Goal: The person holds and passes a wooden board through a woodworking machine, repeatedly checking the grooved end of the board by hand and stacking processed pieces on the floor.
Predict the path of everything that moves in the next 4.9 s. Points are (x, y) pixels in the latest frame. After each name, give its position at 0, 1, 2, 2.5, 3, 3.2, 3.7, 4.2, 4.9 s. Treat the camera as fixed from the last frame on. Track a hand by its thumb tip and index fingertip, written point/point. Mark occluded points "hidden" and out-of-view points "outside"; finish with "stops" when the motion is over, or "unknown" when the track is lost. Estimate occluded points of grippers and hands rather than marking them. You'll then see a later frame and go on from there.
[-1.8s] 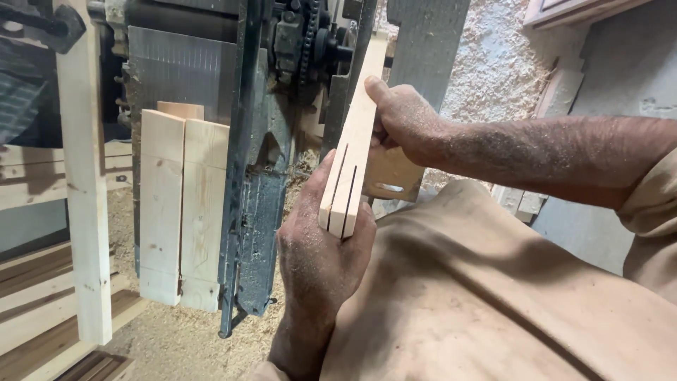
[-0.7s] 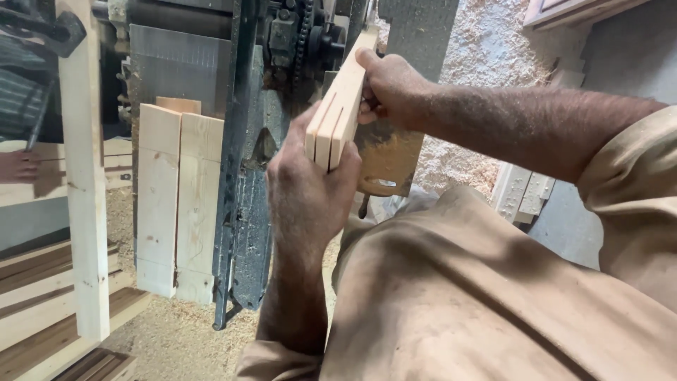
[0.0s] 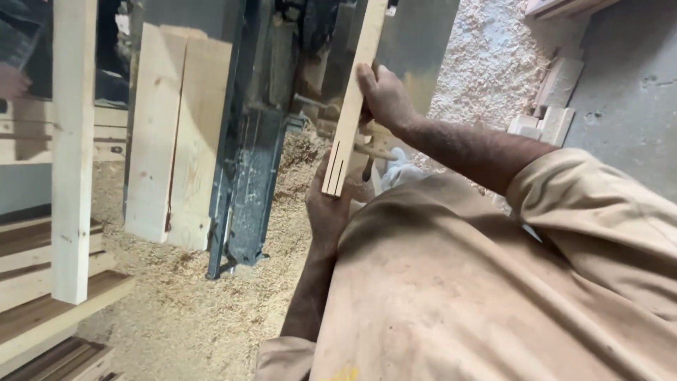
pale wooden board with slotted ends: (358, 85) (370, 131) (365, 124) (355, 116) (353, 111) (354, 106) (352, 53) (352, 31) (347, 22)
left hand: (350, 177)/(328, 150) (338, 212)/(340, 203) (355, 212)/(336, 186) (345, 210)/(329, 182) (345, 202)/(328, 176) (346, 198)/(326, 169) (341, 145)/(316, 97) (348, 96)/(322, 40) (343, 70)/(320, 15)
right hand: (361, 63)/(357, 82) (376, 126)/(378, 111) (370, 103)/(369, 88) (358, 98)/(364, 80) (359, 89)/(360, 78) (361, 76)/(358, 85) (363, 18)/(358, 59) outside/(356, 40) outside/(352, 25)

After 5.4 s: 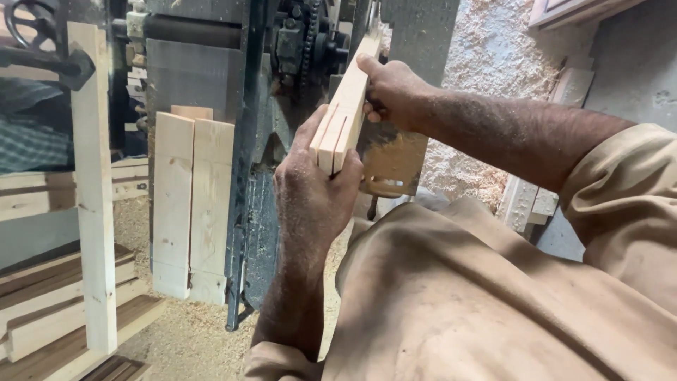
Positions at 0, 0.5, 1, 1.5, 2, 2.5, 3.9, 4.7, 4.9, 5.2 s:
pale wooden board with slotted ends: (350, 97) (363, 170) (368, 226) (391, 258) (426, 330) outside outside outside stops
left hand: (350, 154)/(319, 107) (367, 232)/(344, 204) (379, 289)/(355, 262) (376, 317)/(359, 284) (345, 303)/(345, 273) (398, 346)/(398, 316) outside outside outside outside
right hand: (361, 58)/(353, 92) (369, 112)/(368, 124) (373, 191)/(379, 169) (391, 250)/(400, 212) (419, 321)/(432, 271) outside outside outside outside unknown

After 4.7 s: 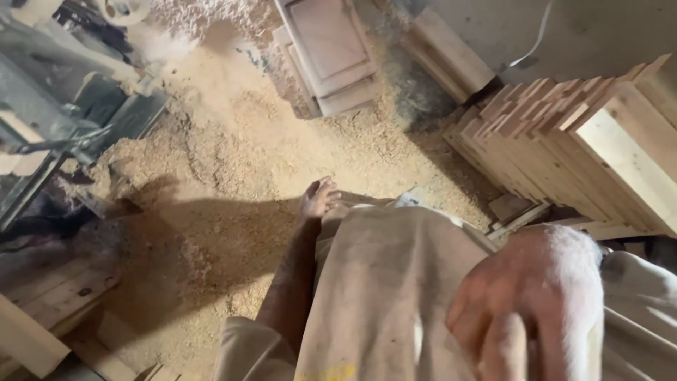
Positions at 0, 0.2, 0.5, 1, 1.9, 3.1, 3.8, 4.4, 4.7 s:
left hand: (328, 183)/(329, 179) (297, 207)/(298, 196) (248, 230)/(255, 220) (236, 239)/(244, 229) (87, 158)/(20, 183) (176, 138)/(118, 131) (167, 65)/(117, 64) (146, 55)/(107, 59) (140, 72)/(107, 70)
right hand: outside/(563, 378) outside outside outside (101, 196)/(108, 191) outside outside outside outside

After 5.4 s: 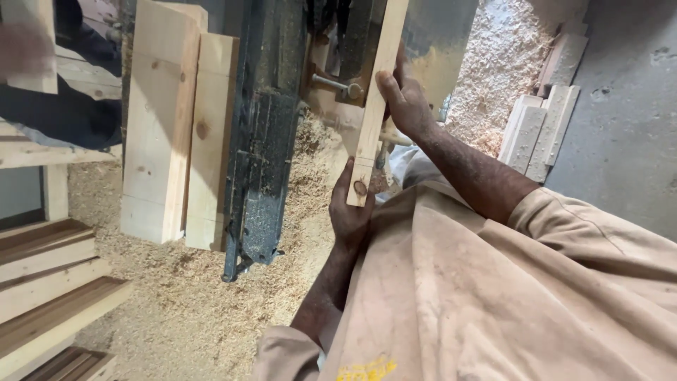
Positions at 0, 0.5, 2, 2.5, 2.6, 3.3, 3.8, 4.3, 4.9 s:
pale wooden board with a dark knot near one end: (380, 90) (393, 52) outside outside (382, 17) (384, 111) (392, 122) stops
left hand: (367, 186)/(349, 160) (390, 148)/(360, 109) outside outside (392, 43)/(368, 22) (376, 209)/(358, 186) (364, 196)/(359, 188) (389, 206)/(364, 182) (387, 202)/(366, 178)
right hand: (382, 74)/(401, 34) (401, 12)/(388, 23) outside outside outside/(379, 18) (405, 98)/(401, 94) (409, 105)/(406, 92) (400, 94)/(408, 63) (401, 89)/(412, 55)

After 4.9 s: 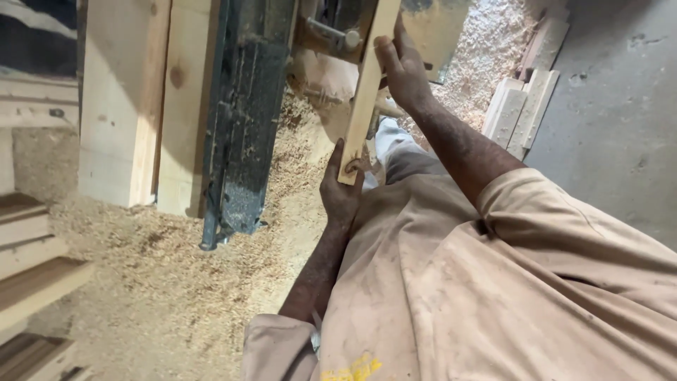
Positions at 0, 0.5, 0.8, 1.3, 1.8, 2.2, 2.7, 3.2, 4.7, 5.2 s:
pale wooden board with a dark knot near one end: (370, 76) (371, 66) (372, 45) outside outside outside (358, 33) (358, 82) (356, 95) (360, 98)
left hand: (360, 168)/(340, 141) (365, 157)/(339, 133) (366, 143)/(340, 106) (373, 47)/outside outside outside (350, 109)/(324, 73) (347, 193)/(327, 168) (339, 188)/(324, 165) (351, 187)/(330, 163)
right hand: (383, 40)/(398, 3) (384, 28)/outside outside/(377, 5) outside outside outside outside/(359, 9) (364, 75)/(366, 67) (362, 78)/(370, 48) (372, 72)/(373, 47)

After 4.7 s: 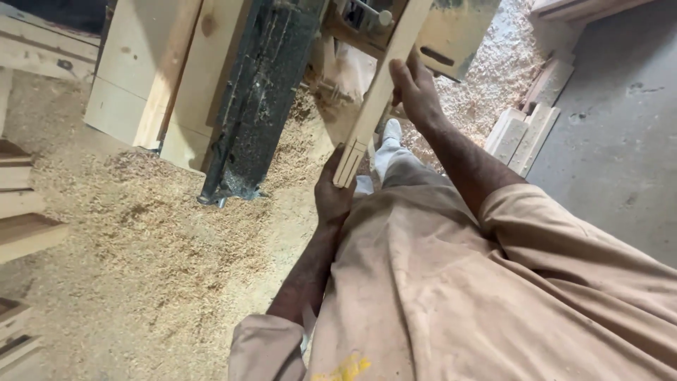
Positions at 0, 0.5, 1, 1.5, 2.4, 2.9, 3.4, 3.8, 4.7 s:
pale wooden board with a dark knot near one end: (385, 79) (389, 82) (385, 77) (386, 63) outside outside outside (402, 51) (410, 107)
left hand: (352, 173)/(340, 147) (364, 173)/(347, 145) (364, 167)/(345, 139) (364, 158)/(343, 128) outside outside outside (376, 146)/(356, 117) (350, 191)/(342, 179)
right hand: (395, 61)/(405, 35) (406, 56)/(409, 34) (401, 47)/(411, 20) (407, 20)/(401, 12) outside outside outside (419, 15)/(406, 27) (415, 109)/(414, 105)

